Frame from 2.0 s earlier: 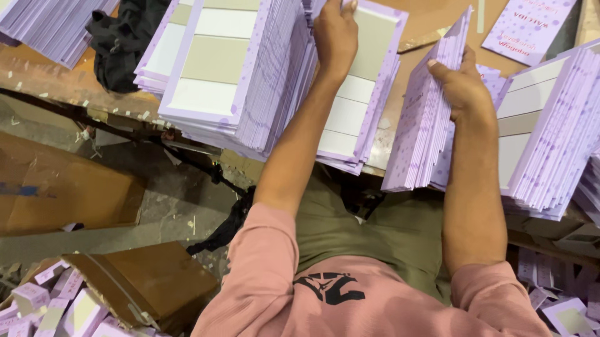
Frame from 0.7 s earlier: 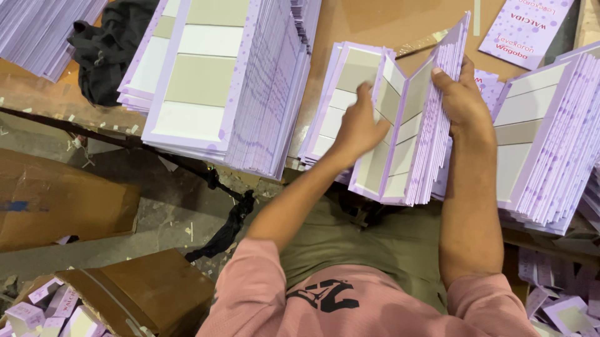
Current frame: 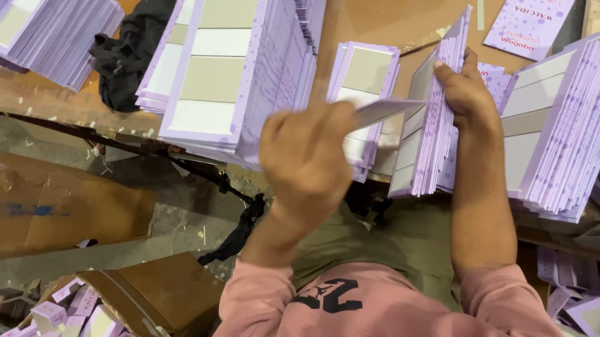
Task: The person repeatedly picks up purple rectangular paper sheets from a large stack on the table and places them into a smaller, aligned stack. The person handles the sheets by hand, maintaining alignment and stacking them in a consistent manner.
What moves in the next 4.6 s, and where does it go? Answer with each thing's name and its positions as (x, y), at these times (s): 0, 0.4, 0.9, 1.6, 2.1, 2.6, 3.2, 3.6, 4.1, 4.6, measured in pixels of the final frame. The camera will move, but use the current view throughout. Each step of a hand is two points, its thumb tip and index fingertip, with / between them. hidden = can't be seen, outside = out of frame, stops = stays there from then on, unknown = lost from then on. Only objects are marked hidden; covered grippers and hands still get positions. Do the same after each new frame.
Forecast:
bundle of purple sheets: (434, 117) (428, 117) (433, 117) (431, 119) (433, 119) (458, 55) (449, 64) (433, 121) stops
purple panelled sheet: (375, 112) (364, 84) (353, 100) (353, 100) (353, 100) (353, 100) hidden hidden hidden hidden
purple panelled sheet: hidden hidden (416, 117) (413, 123) (389, 135) (401, 155) (393, 117) (345, 90) (350, 94) (350, 94)
left hand: (345, 115)/(350, 96) (425, 12)/(423, 12) (413, 43)/(427, 14) (433, 84)/(417, 62) (393, 149)/(386, 127) (380, 151)/(373, 154) (352, 100)/(352, 94) (366, 106)/(363, 98) (420, 110)/(412, 101) (427, 112)/(420, 95)

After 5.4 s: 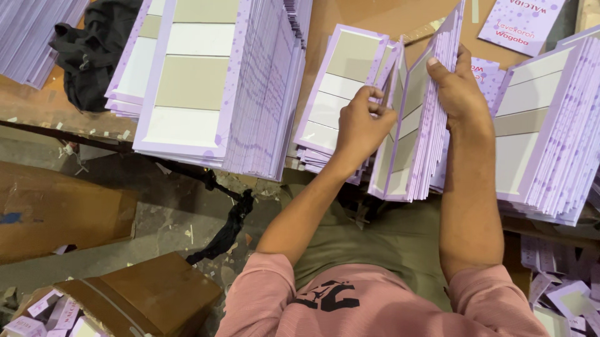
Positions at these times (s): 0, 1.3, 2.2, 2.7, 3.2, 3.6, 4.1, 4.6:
bundle of purple sheets: (433, 112) (417, 132) (426, 119) (427, 114) (426, 110) (429, 113) stops
purple panelled sheet: (388, 126) (361, 140) (343, 96) stops
purple panelled sheet: (414, 117) (403, 142) (409, 123) (392, 123) (405, 114) stops
left hand: (392, 116)/(383, 99) (442, 46)/(417, 43) (422, 96)/(405, 72) (385, 197)/(379, 161) (396, 199)/(391, 166) (396, 188)/(379, 157) (401, 198)/(381, 162) (395, 197)/(378, 163)

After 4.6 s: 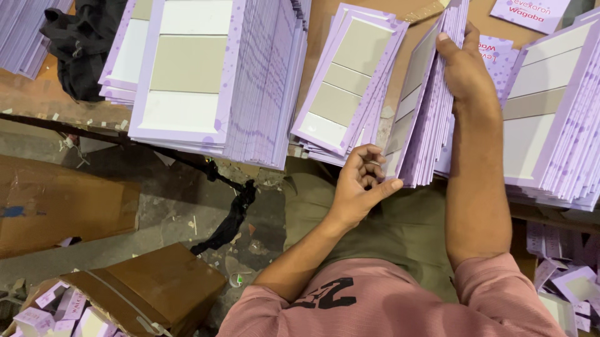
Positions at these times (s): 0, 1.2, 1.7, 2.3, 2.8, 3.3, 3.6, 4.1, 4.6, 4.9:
bundle of purple sheets: (433, 103) (434, 110) (435, 114) (430, 116) (433, 118) (437, 113) (435, 107) (435, 101) (436, 108) (437, 99)
purple panelled sheet: (410, 103) (357, 77) (357, 77) (357, 77) (357, 77) (357, 77) (357, 77) (357, 77) (357, 77) hidden
purple panelled sheet: hidden hidden hidden hidden (407, 105) (428, 96) (417, 82) (404, 74) (400, 107) (380, 89)
purple panelled sheet: hidden hidden hidden hidden hidden hidden hidden (425, 85) (424, 101) (425, 92)
left hand: (398, 186)/(381, 152) (408, 182)/(405, 140) (414, 180)/(411, 137) (415, 185)/(409, 142) (382, 158)/(373, 128) (410, 152)/(410, 121) (402, 141)/(397, 120) (399, 137)/(396, 136) (360, 123)/(328, 102) outside
right hand: (444, 38)/(458, 22) (449, 41)/(468, 30) (455, 44)/(471, 31) (448, 49)/(451, 40) (449, 45)/(441, 41) (447, 38)/(467, 27) (440, 49)/(464, 29) (436, 56)/(468, 31) (439, 50)/(468, 30) (450, 40)/(464, 34)

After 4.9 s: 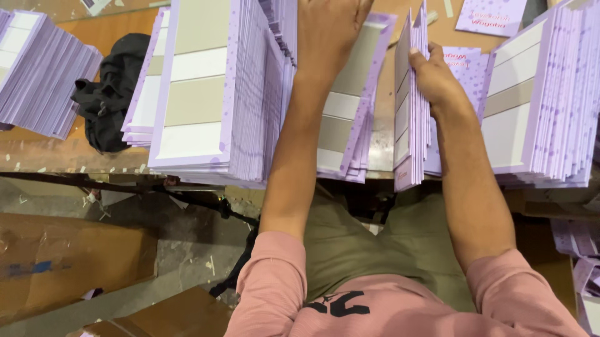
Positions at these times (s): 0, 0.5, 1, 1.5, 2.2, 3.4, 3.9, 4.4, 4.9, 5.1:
purple panelled sheet: (349, 98) (324, 89) (324, 89) (324, 89) hidden hidden hidden hidden hidden hidden
purple panelled sheet: (403, 98) (402, 96) (397, 101) (382, 52) (333, 107) (333, 107) (333, 107) (333, 107) hidden hidden
purple panelled sheet: hidden hidden hidden hidden hidden (396, 109) (396, 109) (381, 112) (341, 97) (345, 106)
left hand: outside/(353, 10) (402, 38)/(416, 2) (412, 42)/(394, 23) (385, 130)/(371, 96) (404, 114)/(396, 106) (394, 111)/(380, 97) (396, 109)/(379, 96) (382, 119)/(367, 93) (340, 119)/(322, 89) (326, 111)/(309, 86)
right hand: (413, 52)/(426, 44) (418, 53)/(428, 42) (418, 52)/(431, 40) (412, 55)/(423, 43) (410, 56)/(425, 44) (405, 59)/(425, 42) (406, 62)/(424, 44) (403, 73)/(427, 45) (407, 71)/(426, 45) (409, 71)/(427, 47)

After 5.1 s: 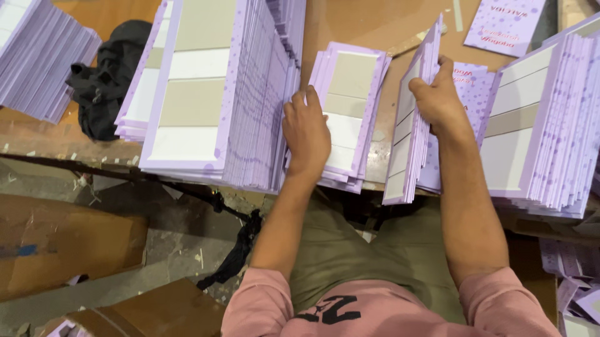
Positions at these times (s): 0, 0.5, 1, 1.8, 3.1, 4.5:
bundle of purple sheets: (413, 122) (416, 120) (416, 124) (414, 126) (415, 162) (411, 123)
purple panelled sheet: (403, 126) (407, 114) (406, 121) (400, 123) (385, 104) (324, 110)
left hand: (327, 116)/(312, 88) (420, 203)/(416, 136) (394, 189)/(390, 154) (406, 199)/(413, 185) (382, 169)/(378, 149) (405, 199)/(410, 185)
right hand: (416, 83)/(436, 60) (424, 68)/(435, 56) (427, 67)/(435, 55) (427, 66)/(435, 49) (409, 66)/(412, 51) (419, 60)/(426, 48)

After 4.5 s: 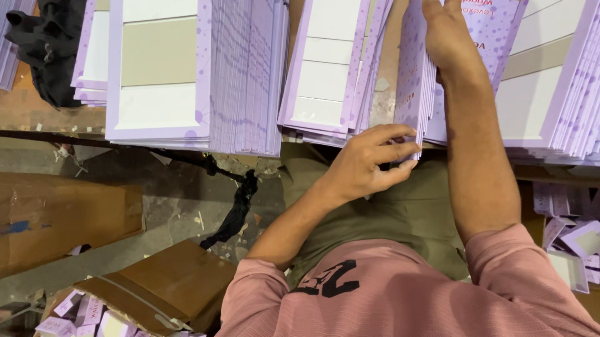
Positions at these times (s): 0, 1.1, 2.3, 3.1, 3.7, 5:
purple panelled sheet: hidden (379, 81) (385, 81) (405, 58) (357, 47) (322, 52)
left hand: (411, 163)/(417, 147) (381, 135)/(372, 110) (385, 124)/(380, 89) (392, 131)/(392, 92) (336, 118)/(332, 104) (359, 118)/(346, 93)
right hand: outside (420, 7)/outside (393, 67)/outside (418, 43)/outside (428, 33)/outside (439, 16)/outside

